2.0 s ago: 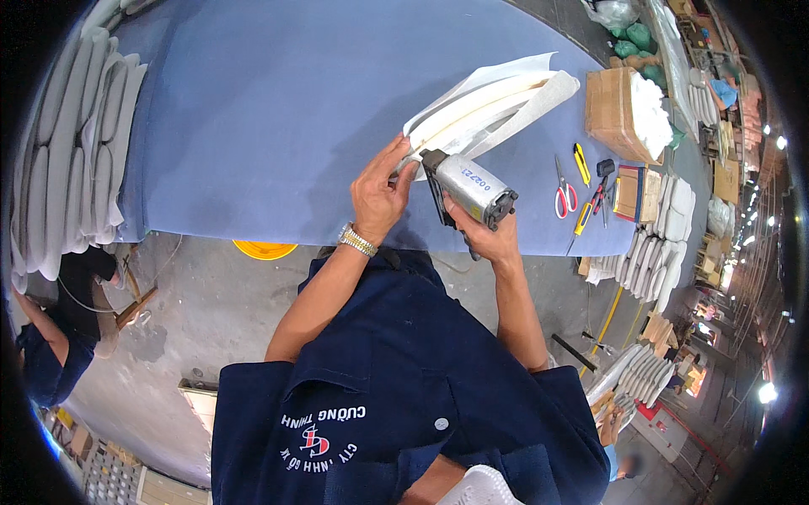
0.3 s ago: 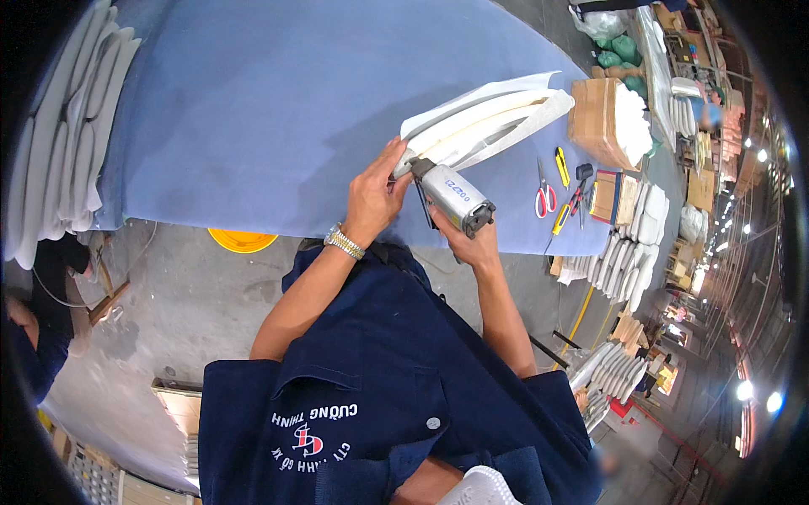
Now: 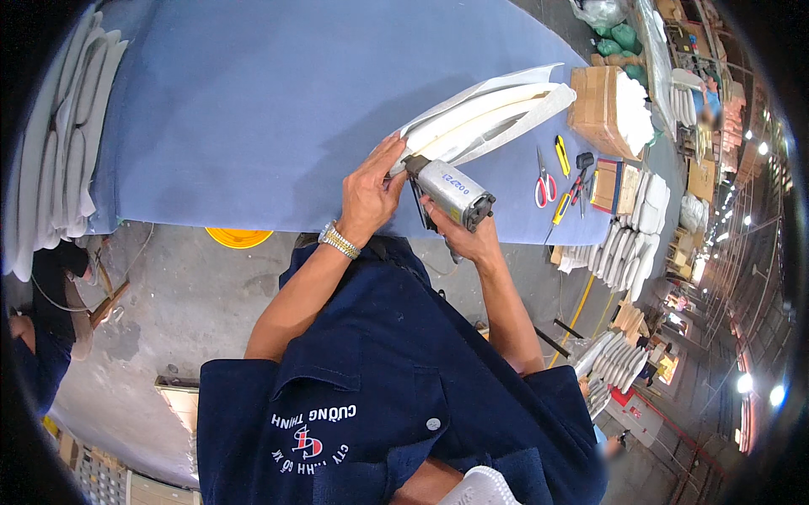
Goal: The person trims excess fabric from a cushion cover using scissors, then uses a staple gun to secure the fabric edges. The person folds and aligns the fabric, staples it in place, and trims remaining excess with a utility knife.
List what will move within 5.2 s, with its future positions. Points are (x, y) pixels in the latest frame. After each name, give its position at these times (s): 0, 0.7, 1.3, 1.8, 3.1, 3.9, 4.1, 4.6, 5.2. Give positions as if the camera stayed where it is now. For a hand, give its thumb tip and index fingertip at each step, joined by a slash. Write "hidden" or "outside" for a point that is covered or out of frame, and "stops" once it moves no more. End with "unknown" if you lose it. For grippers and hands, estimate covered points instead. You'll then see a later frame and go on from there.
light grey fabric-covered cushion: (480, 120) (468, 141) (467, 160) (488, 121) (500, 134) (488, 120) (493, 126) stops
silver pneumatic staple gun: (450, 192) (458, 215) (482, 251) (528, 215) (499, 192) (470, 211) (470, 214) (475, 217) (474, 221)
left hand: (403, 175)/(401, 140) (415, 193)/(389, 145) (424, 215)/(401, 166) (448, 201)/(415, 176) (436, 217)/(427, 185) (419, 210)/(415, 178) (424, 213)/(419, 185) stops
right hand: (425, 209)/(427, 197) (431, 227)/(433, 216) (464, 264)/(475, 256) (514, 226)/(520, 221) (489, 210)/(488, 193) (466, 230)/(457, 202) (464, 232)/(458, 208) (465, 233)/(461, 211) (466, 234)/(460, 216)

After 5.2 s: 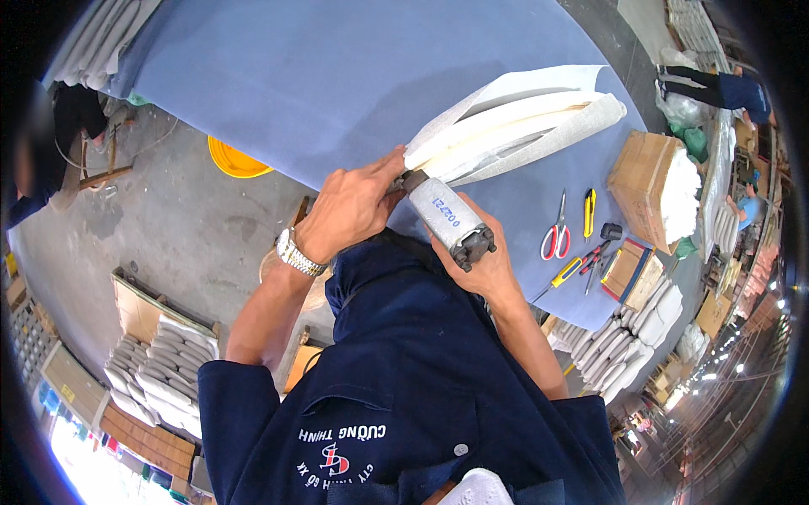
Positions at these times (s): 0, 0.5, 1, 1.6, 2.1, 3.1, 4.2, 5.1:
light grey fabric-covered cushion: (512, 124) (507, 146) (495, 185) (496, 170) (489, 162) (469, 110) (450, 112) (466, 117)
silver pneumatic staple gun: (447, 218) (486, 258) (522, 244) stops
left hand: (393, 195)/(405, 156) (415, 211)/(409, 167) (426, 258)/(400, 193) (382, 239)/(373, 183) (358, 181)/(356, 170) (411, 202)/(401, 157) (536, 51)/(529, 5) (402, 205)/(388, 169)
right hand: (433, 231)/(435, 208) (465, 268)/(475, 247) (577, 216)/(566, 207) (573, 178)/(572, 167) (562, 177)/(549, 163) (507, 131)/(479, 125) (501, 90)/(474, 110) (508, 84)/(498, 80)

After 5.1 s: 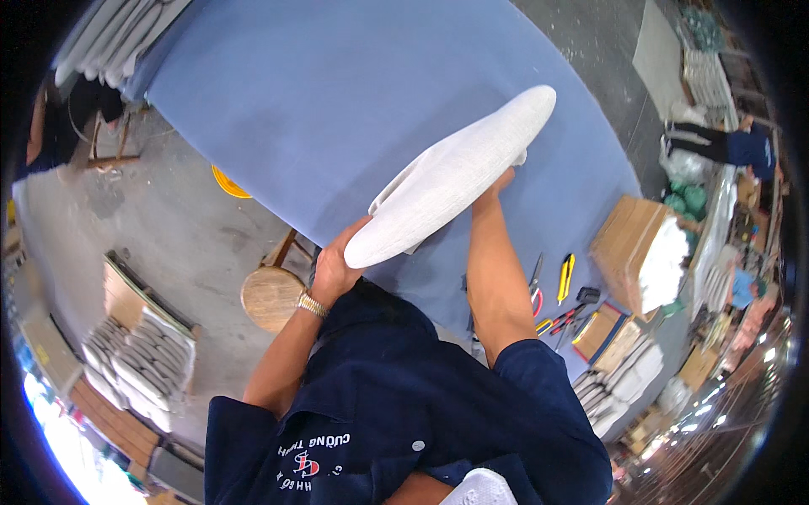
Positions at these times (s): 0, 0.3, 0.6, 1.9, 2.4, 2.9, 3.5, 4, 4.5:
light grey fabric-covered cushion: (451, 174) (442, 172) (422, 197) (419, 207) (438, 172) (423, 120) (421, 140) (433, 150) (429, 174)
silver pneumatic staple gun: (491, 303) (491, 303) (491, 303) (491, 303) (491, 303) (491, 303) (491, 303) (489, 289) (469, 292)
left hand: (375, 255)/(367, 219) (387, 237)/(376, 215) (362, 219)/(365, 213) (363, 244)/(343, 218) (326, 228)/(321, 203) (297, 191)/(302, 170) (334, 223)/(325, 192) (345, 223)/(330, 190) (370, 233)/(347, 194)
right hand: (500, 143)/(492, 137) (520, 144)/(510, 140) (486, 205)/(476, 205) (369, 225)/(390, 250) (347, 225)/(357, 237) (308, 201)/(316, 203) (371, 238)/(374, 235) (470, 296)/(507, 276) (444, 299)/(460, 270)

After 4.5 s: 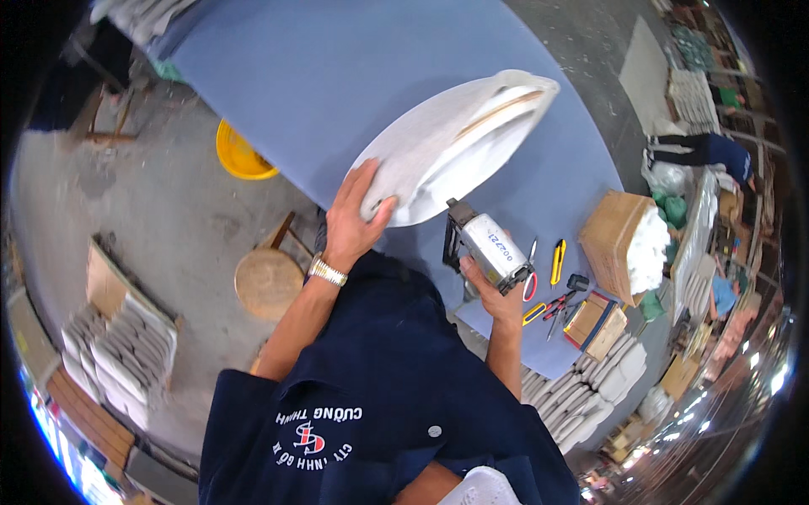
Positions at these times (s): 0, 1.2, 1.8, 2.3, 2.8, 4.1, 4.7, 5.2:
light grey fabric-covered cushion: (449, 145) (452, 148) (454, 148) (445, 122) (456, 127) (454, 144) (450, 163) (409, 221)
silver pneumatic staple gun: (488, 246) (435, 238) (430, 246) (396, 215) (495, 242) (510, 268) stops
left hand: (390, 198)/(372, 160) (390, 218)/(382, 168) (383, 233)/(391, 177) (367, 194)/(358, 144) (378, 201)/(367, 156) (376, 208)/(377, 161) (349, 226)/(356, 177) (304, 292)/(307, 240)
right hand: (461, 259)/(474, 234) (426, 257)/(426, 213) (419, 263)/(415, 215) (385, 240)/(390, 184) (477, 247)/(499, 229) (529, 80)/(527, 88) (536, 147)/(534, 140) (507, 199)/(503, 208)

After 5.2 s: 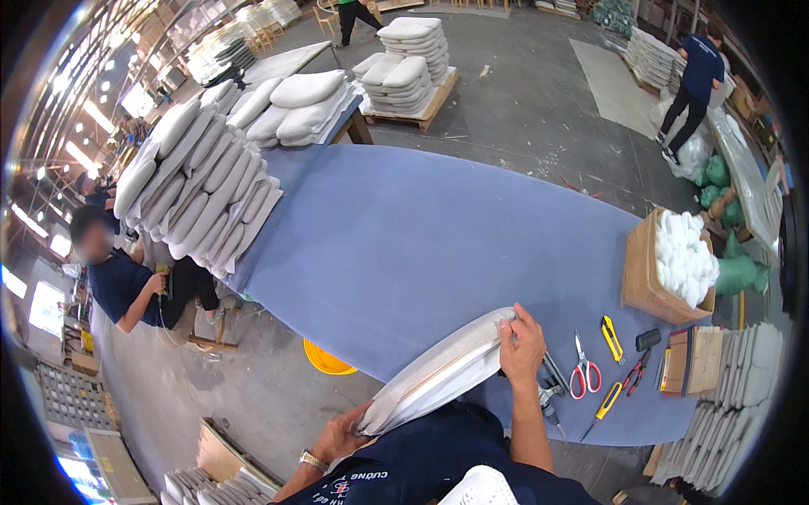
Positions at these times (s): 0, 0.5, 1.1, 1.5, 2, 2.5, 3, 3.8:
light grey fabric-covered cushion: (436, 372) (460, 378) (463, 369) (476, 356) (477, 355) (473, 356) (453, 363) (447, 365)
left hand: (374, 441)/(371, 404) (412, 396)/(418, 373) (483, 384)/(504, 336) (463, 371)/(495, 329) (465, 371)/(500, 343) (468, 365)/(499, 356) (493, 325)/(496, 314) (515, 357)/(517, 325)
right hand: (504, 324)/(509, 332) (522, 353)/(522, 358) (513, 351)/(513, 361) (499, 348)/(504, 361) (506, 343)/(503, 358) (506, 350)/(499, 362) (507, 350)/(501, 348) (527, 354)/(523, 359)

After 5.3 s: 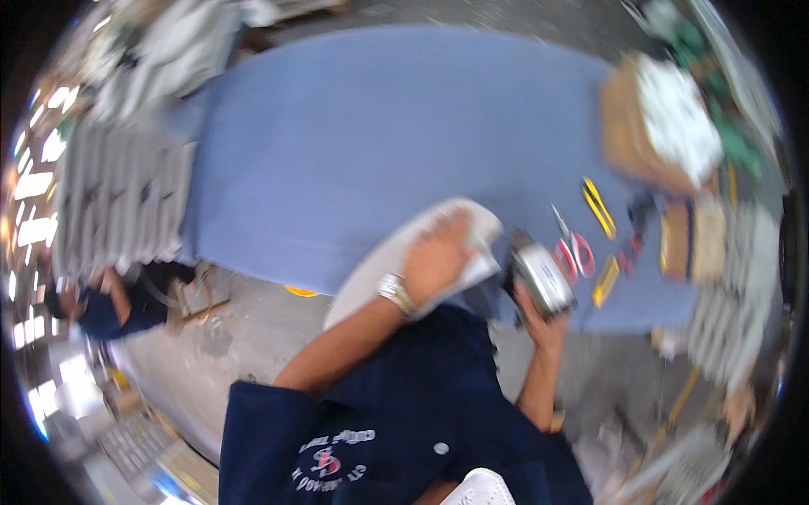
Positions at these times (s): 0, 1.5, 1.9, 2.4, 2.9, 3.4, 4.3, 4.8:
silver pneumatic staple gun: (540, 275) (496, 282) (491, 265) (491, 274) (497, 288) (496, 287) (491, 293) (488, 297)
left hand: (471, 255)/(462, 213) (465, 271)/(472, 216) (438, 216)/(443, 202) (453, 264)/(447, 214) (455, 262)/(445, 215) (452, 264)/(448, 215) (450, 269)/(451, 219) (445, 272)/(450, 221)
right hand: (518, 287)/(539, 259) (483, 296)/(497, 255) (479, 278)/(490, 246) (478, 290)/(493, 250) (484, 295)/(495, 258) (485, 293)/(493, 255) (478, 304)/(489, 263) (471, 305)/(483, 264)

